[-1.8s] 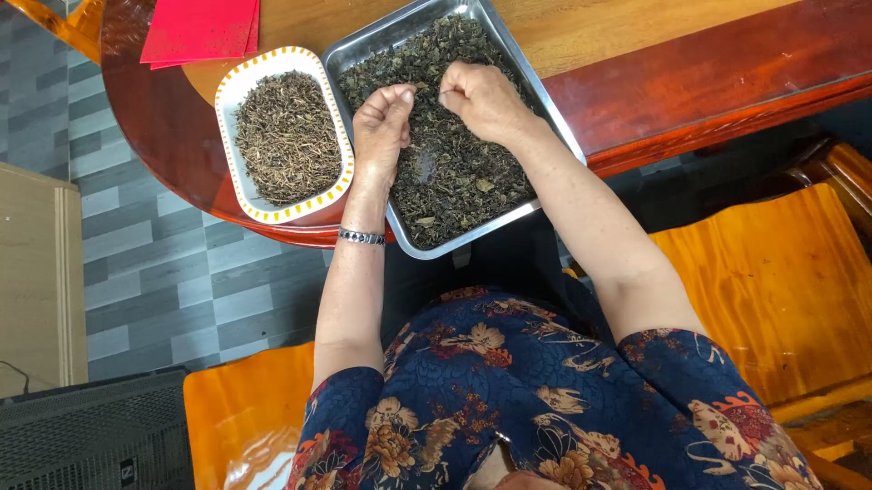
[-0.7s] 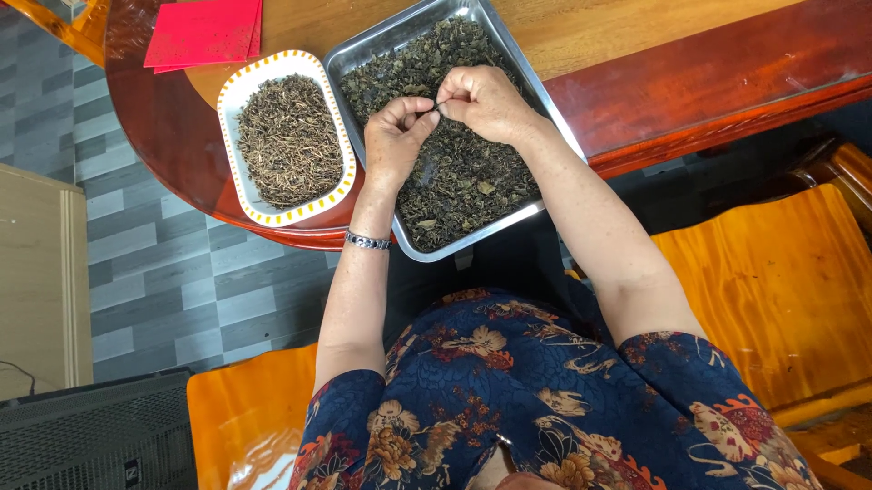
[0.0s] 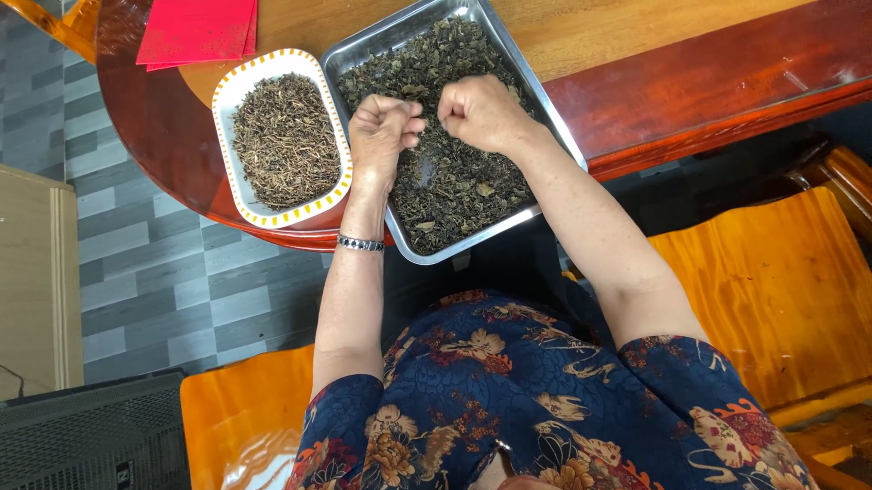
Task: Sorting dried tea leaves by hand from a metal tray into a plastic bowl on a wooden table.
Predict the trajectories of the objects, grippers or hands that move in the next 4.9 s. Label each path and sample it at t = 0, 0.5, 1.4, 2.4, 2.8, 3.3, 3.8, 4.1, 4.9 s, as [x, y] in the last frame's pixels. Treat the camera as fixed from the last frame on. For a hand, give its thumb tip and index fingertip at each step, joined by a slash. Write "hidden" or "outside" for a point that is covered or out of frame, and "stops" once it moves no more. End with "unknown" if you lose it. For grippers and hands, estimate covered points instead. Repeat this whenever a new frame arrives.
left hand: [407, 104]/[407, 105] [401, 109]/[406, 96] [422, 108]/[421, 89] [410, 98]/[410, 107] [413, 101]/[419, 98] [391, 91]/[392, 100] [392, 100]/[390, 89] [393, 100]/[394, 91] [400, 100]/[404, 91]
right hand: [445, 123]/[442, 125] [432, 137]/[432, 137] [433, 109]/[430, 120] [441, 107]/[444, 112] [433, 131]/[442, 125] [444, 86]/[456, 86] [436, 123]/[430, 119] [431, 136]/[427, 109] [434, 97]/[439, 98]

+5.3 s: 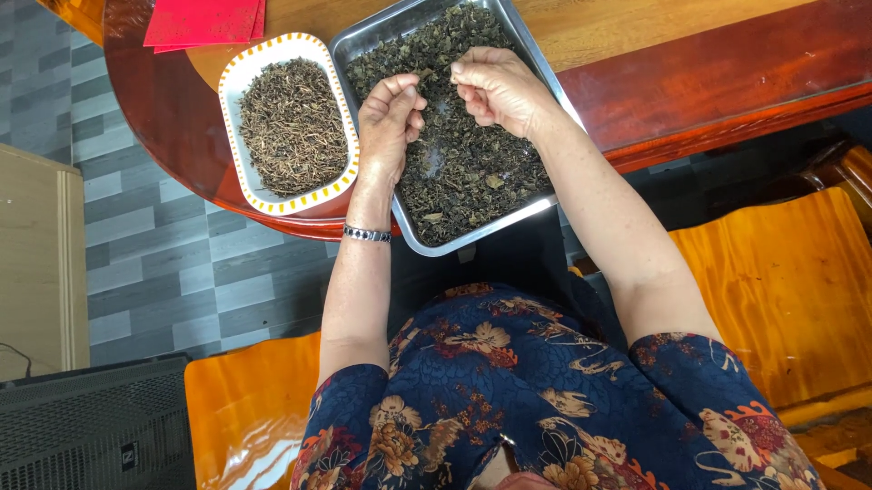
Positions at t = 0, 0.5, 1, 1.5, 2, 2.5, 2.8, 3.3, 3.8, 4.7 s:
left hand: [412, 88]/[417, 79] [414, 89]/[419, 79] [429, 96]/[429, 86] [421, 90]/[423, 82] [425, 95]/[427, 85] [427, 97]/[430, 87] [428, 96]/[434, 89] [427, 93]/[436, 88] [481, 150]/[474, 129] [420, 90]/[422, 79]
right hand: [448, 69]/[457, 79] [453, 60]/[460, 83] [451, 67]/[458, 84] [448, 115]/[441, 114] [460, 112]/[453, 113] [460, 114]/[460, 123] [455, 91]/[454, 100] [454, 81]/[456, 97] [456, 91]/[461, 98] [445, 117]/[439, 114]

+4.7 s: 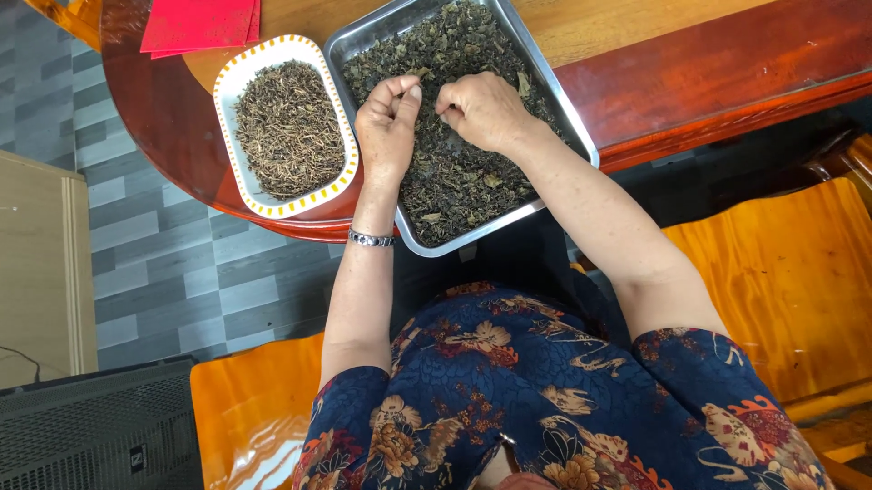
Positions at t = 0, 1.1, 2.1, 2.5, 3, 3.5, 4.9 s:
right hand: [442, 116]/[435, 113] [443, 95]/[444, 100] [438, 126]/[429, 118] [455, 125]/[451, 125] [455, 132]/[448, 121] [453, 125]/[446, 129] [448, 125]/[451, 130]

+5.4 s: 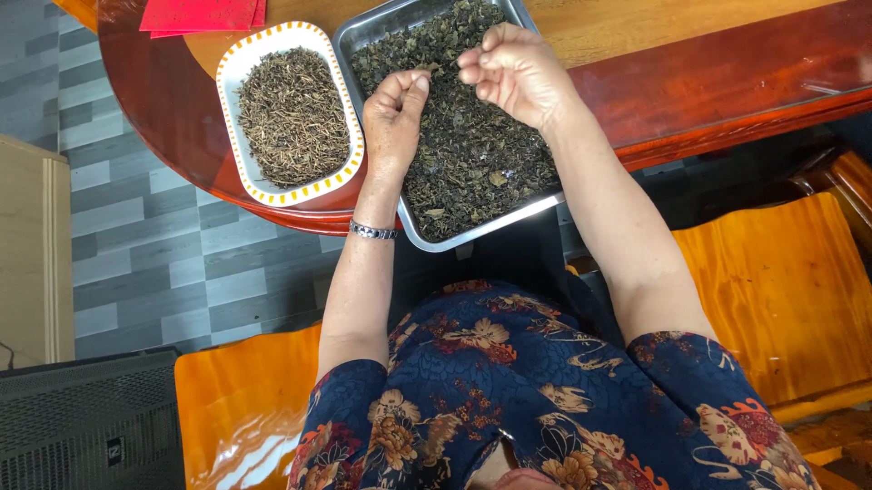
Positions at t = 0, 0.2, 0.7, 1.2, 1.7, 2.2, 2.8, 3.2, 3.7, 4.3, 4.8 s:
left hand: [423, 80]/[429, 75] [445, 97]/[447, 92] [466, 117]/[464, 117] [464, 110]/[463, 105] [455, 93]/[460, 101] [474, 107]/[475, 103] [443, 114]/[461, 106] [415, 76]/[419, 57] [416, 78]/[422, 62] [424, 83]/[430, 72] [449, 87]/[446, 73]
right hand: [477, 63]/[487, 50] [486, 64]/[485, 52] [493, 66]/[472, 66] [487, 69]/[471, 61] [494, 51]/[492, 68] [484, 51]/[483, 75] [458, 81]/[450, 82] [449, 79]/[437, 85] [449, 85]/[444, 89] [453, 70]/[447, 76] [443, 81]/[441, 81]

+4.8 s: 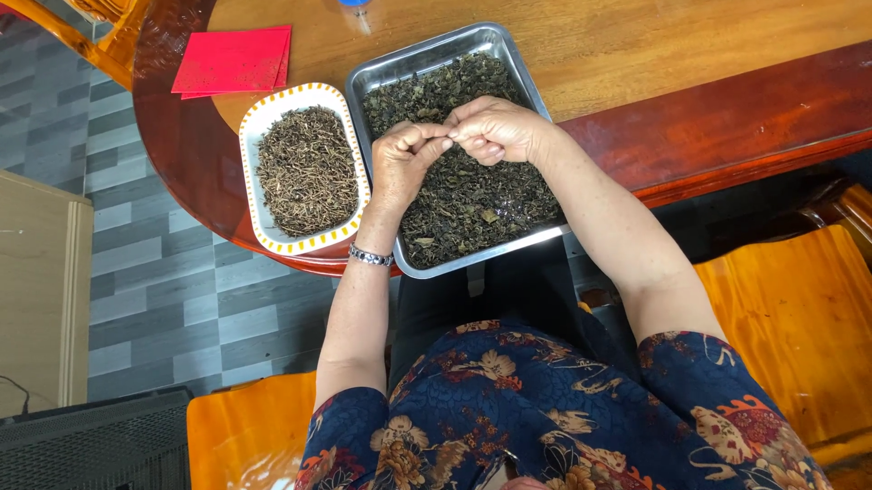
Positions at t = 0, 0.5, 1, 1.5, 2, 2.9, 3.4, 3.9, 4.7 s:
left hand: [457, 141]/[454, 130] [433, 123]/[419, 150] [420, 119]/[413, 142] [413, 118]/[419, 141] [417, 115]/[418, 134] [419, 133]/[430, 122] [417, 135]/[430, 124] stops
right hand: [452, 136]/[449, 136] [494, 119]/[495, 128] [469, 118]/[469, 114] [453, 145]/[466, 145] [449, 112]/[460, 131] [459, 121]/[455, 122] [465, 138]/[458, 139] [472, 140]/[471, 140] [477, 138]/[476, 146]

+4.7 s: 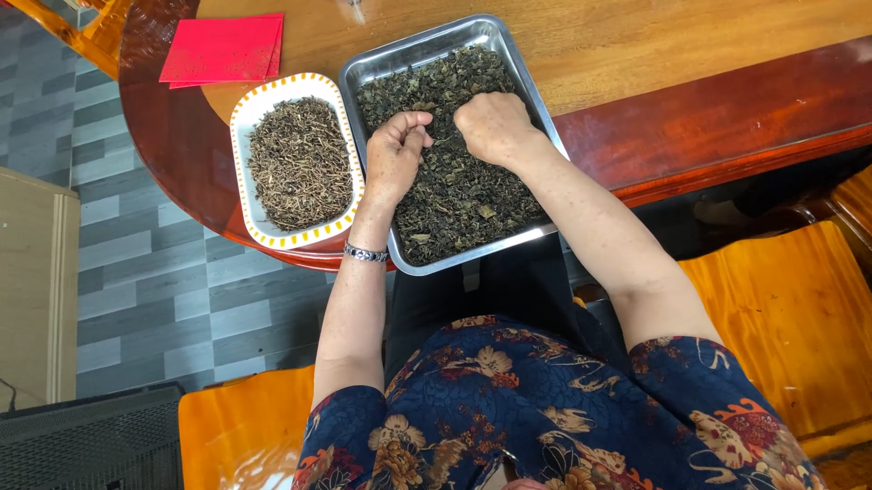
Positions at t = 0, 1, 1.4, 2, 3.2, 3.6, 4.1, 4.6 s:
left hand: [418, 129]/[433, 120] [436, 130]/[435, 130] [411, 112]/[410, 129] [413, 125]/[419, 116] [425, 122]/[432, 123] [426, 123]/[433, 120] [477, 179]/[466, 157] [430, 132]/[427, 112]
right hand: [474, 131]/[473, 139] [434, 128]/[439, 134] [446, 120]/[468, 140] [454, 137]/[445, 137] [453, 152]/[455, 150] [451, 125]/[457, 132] [465, 125]/[460, 128] [470, 121]/[460, 119]

